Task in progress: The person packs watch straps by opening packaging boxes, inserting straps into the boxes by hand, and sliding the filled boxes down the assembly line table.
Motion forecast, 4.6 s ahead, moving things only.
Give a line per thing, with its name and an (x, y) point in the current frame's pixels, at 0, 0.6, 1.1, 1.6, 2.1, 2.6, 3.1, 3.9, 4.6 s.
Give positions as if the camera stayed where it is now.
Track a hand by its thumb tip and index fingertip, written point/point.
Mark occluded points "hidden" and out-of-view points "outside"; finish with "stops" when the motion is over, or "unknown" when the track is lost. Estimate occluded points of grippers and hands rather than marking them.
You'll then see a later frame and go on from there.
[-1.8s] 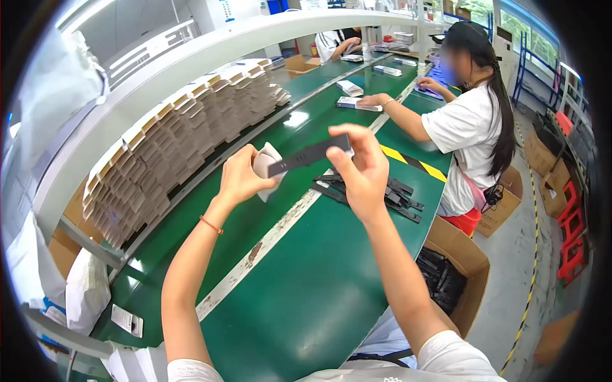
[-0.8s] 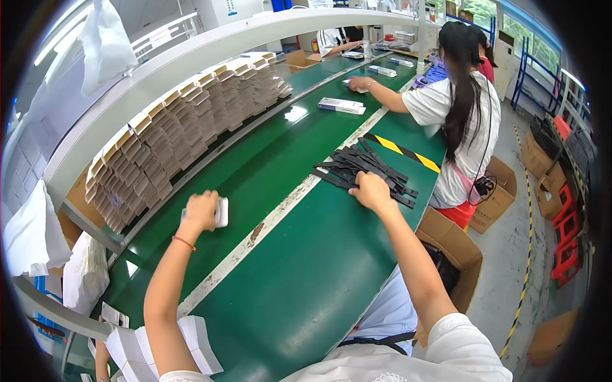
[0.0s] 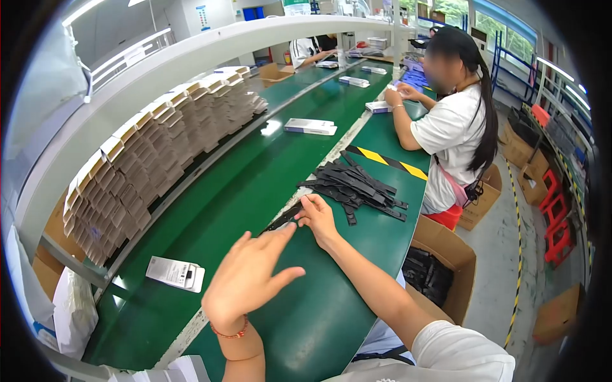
white and purple packaging box: (311, 126) (311, 126) (311, 126) (311, 126) (311, 126) (311, 126) (311, 126) (257, 179) (253, 215)
black watch strap: (285, 217) (289, 233) (289, 233) (291, 231) (301, 233) (290, 237) (299, 233) (301, 160) hidden
left hand: (302, 272)/(292, 225) outside outside (211, 362)/(229, 374) (200, 363)/(219, 373) outside outside (263, 195)/(256, 173) (262, 216)/(244, 191)
right hand: (301, 201)/(298, 201) (296, 208)/(291, 205) (297, 207)/(292, 204) (303, 201)/(295, 202) (301, 201)/(294, 205) (297, 205)/(296, 206) (303, 199)/(295, 203) (314, 156)/(319, 142) (303, 140)/(309, 121)

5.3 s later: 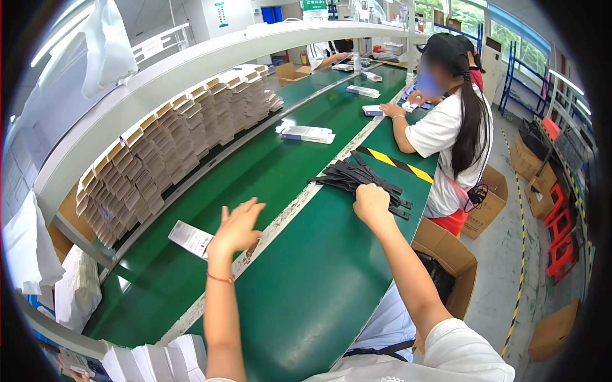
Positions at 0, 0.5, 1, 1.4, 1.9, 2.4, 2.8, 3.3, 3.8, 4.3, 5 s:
white and purple packaging box: (308, 134) (308, 134) (308, 134) (308, 134) (308, 134) (274, 162) (298, 159) (282, 193) (197, 240) stops
black watch strap: hidden hidden (312, 166) (323, 195) (326, 209) (320, 181) (321, 138) hidden hidden hidden hidden
left hand: (257, 237)/(260, 205) (290, 235)/(285, 208) (276, 230)/(268, 206) (274, 230)/(266, 213) (275, 212)/(276, 188) (270, 177)/(279, 153) (293, 182)/(277, 164) (284, 205)/(268, 181) (228, 239)/(242, 211) (296, 240)/(293, 202) (294, 247)/(287, 215)
right hand: (362, 204)/(363, 200) (340, 185)/(338, 177) (328, 176)/(328, 170) (332, 183)/(332, 183) (335, 179)/(324, 188) (343, 169)/(334, 167) (334, 136)/(329, 119) (325, 127)/(324, 111) (355, 217)/(364, 204) (367, 196)/(370, 189) (314, 198)/(317, 201)

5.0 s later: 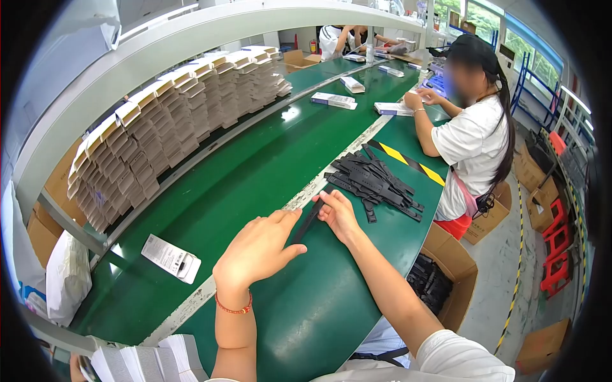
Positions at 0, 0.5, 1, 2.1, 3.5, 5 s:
white and purple packaging box: (334, 100) (334, 100) (334, 100) (334, 100) (334, 100) (290, 143)
black watch strap: (310, 218) (306, 219) (305, 219) (307, 218) (305, 218) (325, 183)
left hand: (303, 250)/(296, 212) (375, 328)/(415, 379) (352, 349)/outside (271, 372)/outside (229, 176)/(240, 194) (286, 162)/(281, 135)
right hand: (323, 192)/(326, 196) (318, 197)/(322, 199) (318, 197)/(320, 198) (319, 197)/(319, 198) (320, 194)/(320, 199) (351, 166)/(349, 153)

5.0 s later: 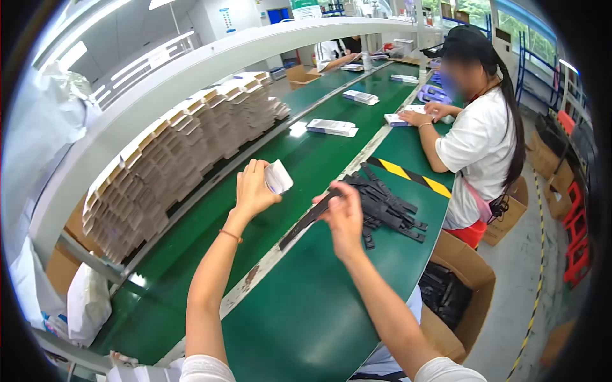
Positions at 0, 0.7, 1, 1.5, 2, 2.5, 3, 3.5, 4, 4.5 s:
white and purple packaging box: (274, 179) (262, 301) (262, 335) (206, 271) (161, 307) stops
white and purple packaging box: (332, 127) (332, 127) (332, 127) (332, 127) (332, 127) (332, 127) (332, 127) (332, 127) (262, 185) (272, 202)
black watch strap: (308, 219) (259, 205) (256, 225) hidden hidden hidden hidden hidden hidden hidden
black watch strap: hidden hidden hidden hidden hidden (313, 209) (302, 222) (319, 242) (306, 236) (312, 184)
left hand: (276, 196)/(268, 170) (292, 270)/(273, 226) (295, 277)/(278, 228) (222, 267)/(216, 237) (225, 280)/(236, 245) (272, 272)/(265, 231) (256, 265)/(245, 233) (282, 238)/(281, 214) (268, 195)/(267, 170) (282, 218)/(260, 196)
right hand: (332, 200)/(333, 184) (255, 184)/(259, 137) (258, 208)/(258, 158) (392, 245)/(393, 232) (386, 222)/(392, 208) (323, 217)/(332, 206) (324, 213)/(321, 218) (319, 216)/(310, 222) (317, 215)/(313, 214) (326, 182)/(343, 139)

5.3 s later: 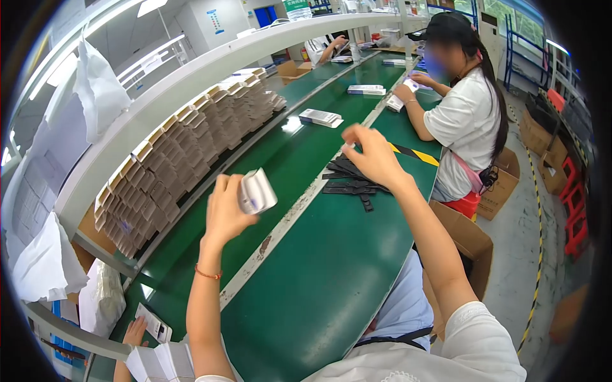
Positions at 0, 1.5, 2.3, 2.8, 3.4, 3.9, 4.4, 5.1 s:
white and purple packaging box: (254, 193) (181, 266) (181, 266) (181, 266) (181, 266) (181, 266) (181, 266) hidden
white and purple packaging box: (320, 117) (320, 117) (320, 117) (320, 117) (285, 147) (311, 160) (278, 194) (162, 286)
black watch strap: hidden (322, 201) (320, 201) (308, 191) (334, 177) (322, 142) hidden hidden
left hand: (248, 215)/(244, 185) (262, 200)/(273, 197) (236, 197)/(253, 186) (275, 198)/(272, 183) (283, 169)/(280, 153) (314, 197)/(293, 175) (286, 217)/(266, 187) (278, 196)/(288, 175)
right hand: (347, 150)/(350, 139) (332, 182)/(330, 182) (331, 184)/(328, 184) (332, 177)/(324, 180) (357, 159)/(350, 158) (318, 152)/(320, 122) (337, 134)/(341, 121) (373, 186)/(376, 184)

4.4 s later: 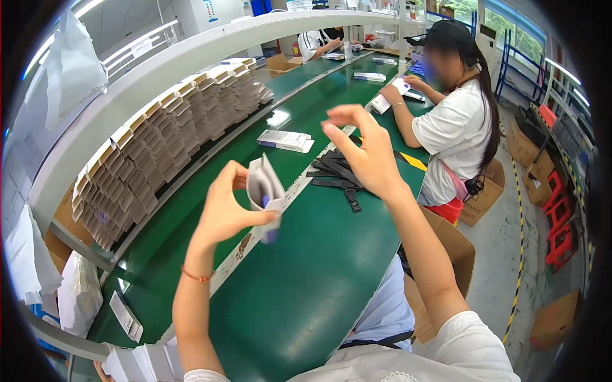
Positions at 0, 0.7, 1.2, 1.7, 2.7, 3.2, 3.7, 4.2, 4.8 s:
white and purple packaging box: (266, 196) (135, 289) stops
white and purple packaging box: (285, 141) (285, 141) (266, 143) (252, 181) (171, 244) stops
black watch strap: hidden hidden (337, 141) (271, 164) hidden hidden hidden hidden hidden
black watch strap: hidden hidden hidden hidden (305, 197) (297, 205) (293, 204) (298, 202) (304, 198)
left hand: (271, 218)/(251, 184) (260, 192)/(272, 171) (275, 166)/(276, 147) (281, 192)/(258, 173) (298, 212)/(291, 187) (279, 225)/(272, 199) unknown
right hand: (331, 132)/(336, 119) (360, 187)/(364, 185) (358, 138)/(360, 129) (280, 147)/(280, 129) (319, 198)/(319, 195) (309, 197)/(309, 191) (314, 190)/(311, 186) (318, 185)/(312, 186) (324, 180)/(319, 182)

